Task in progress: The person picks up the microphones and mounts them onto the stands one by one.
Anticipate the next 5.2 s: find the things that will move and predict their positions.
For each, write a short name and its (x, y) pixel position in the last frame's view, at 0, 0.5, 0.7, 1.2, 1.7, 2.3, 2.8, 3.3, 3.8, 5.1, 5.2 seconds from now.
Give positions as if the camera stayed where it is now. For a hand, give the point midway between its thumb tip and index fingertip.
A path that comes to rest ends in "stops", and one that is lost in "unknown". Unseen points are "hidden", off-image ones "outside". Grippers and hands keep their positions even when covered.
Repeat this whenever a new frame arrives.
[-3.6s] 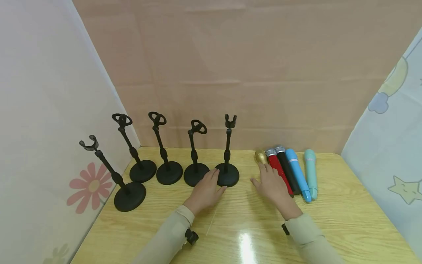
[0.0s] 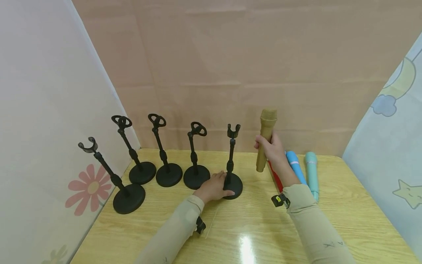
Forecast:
gold microphone: (265, 139) (267, 130) (266, 128) (265, 123) (262, 120) (255, 122) (251, 128) (250, 135) (247, 135) (248, 141) (248, 140)
black microphone stand with U-clip: (230, 166) (231, 169) (232, 172) (233, 176) (235, 180) (236, 185) (237, 188) stops
left hand: (234, 185) (235, 189) (235, 192) (236, 196) (237, 200) (238, 205) (240, 210) (240, 211) (240, 212) (240, 210) (242, 204)
right hand: (263, 133) (262, 128) (262, 126) (259, 123) (253, 122) (245, 125) (240, 129) (237, 138) (234, 146) (236, 150) (236, 150)

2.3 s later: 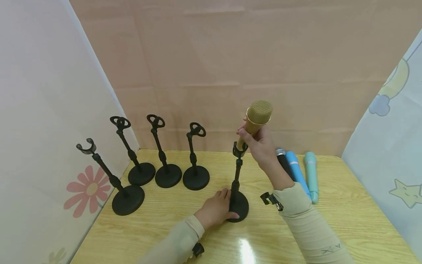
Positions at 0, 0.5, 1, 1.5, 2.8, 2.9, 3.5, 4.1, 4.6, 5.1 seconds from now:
gold microphone: (254, 122) (250, 128) (249, 135) (246, 135) (247, 141) (247, 141) (247, 141) (247, 142) (245, 147) (244, 154)
left hand: (238, 206) (239, 210) (239, 212) (239, 212) (240, 210) (241, 205) (247, 194) stops
right hand: (244, 125) (239, 129) (236, 138) (233, 146) (235, 151) (235, 150) (236, 150) (236, 150) (235, 155) (234, 161)

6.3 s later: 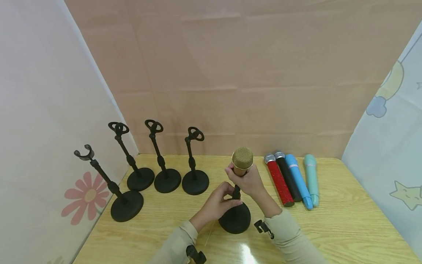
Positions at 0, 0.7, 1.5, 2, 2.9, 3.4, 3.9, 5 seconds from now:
left hand: (243, 200) (242, 200) (244, 200) (242, 209) (237, 218) stops
right hand: (232, 171) (231, 172) (231, 172) (230, 173) (244, 181) (245, 193) (243, 212) (244, 217)

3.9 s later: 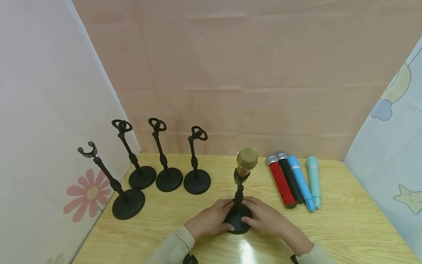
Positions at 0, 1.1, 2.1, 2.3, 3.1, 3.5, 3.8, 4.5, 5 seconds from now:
gold microphone: (244, 166) (245, 164) (249, 155) (249, 154) (251, 145) (251, 141) (251, 137) (251, 131) (251, 128)
black microphone stand with U-clip: (239, 196) (240, 194) (243, 185) (244, 183) (246, 173) (246, 169) (247, 165) (247, 158) (246, 155)
left hand: (238, 218) (239, 216) (243, 207) (243, 204) (245, 195) (246, 189) (246, 186) (245, 179) (245, 176)
right hand: (245, 212) (246, 217) (249, 208) (248, 206) (250, 196) (250, 190) (250, 187) (249, 179) (249, 176)

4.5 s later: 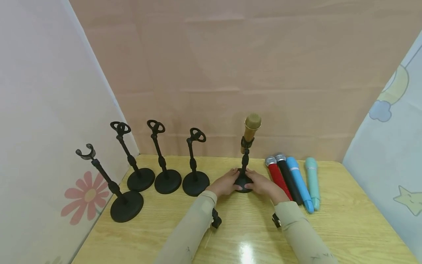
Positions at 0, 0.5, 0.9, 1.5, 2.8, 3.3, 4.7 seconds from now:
red microphone: (279, 180) (279, 180) (279, 180) (279, 180) (279, 180) (279, 180) (280, 189)
left hand: (244, 181) (244, 177) (243, 175) (242, 174) (230, 179) (219, 189) (196, 187)
right hand: (248, 180) (248, 177) (248, 174) (248, 173) (264, 170) (271, 174) (280, 183)

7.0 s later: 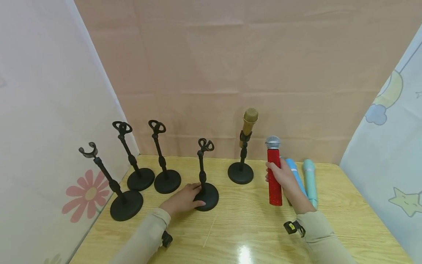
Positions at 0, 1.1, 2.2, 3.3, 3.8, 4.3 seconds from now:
red microphone: (274, 171) (268, 167) (263, 159) (254, 147) (250, 147) (247, 151)
black microphone stand with ring clip: (202, 176) (214, 185) (227, 195) (235, 200) (239, 202) (240, 202)
left hand: (206, 198) (218, 207) (228, 217) (235, 223) (239, 225) (239, 225)
right hand: (274, 162) (267, 159) (260, 155) (248, 146) (245, 148) (240, 150)

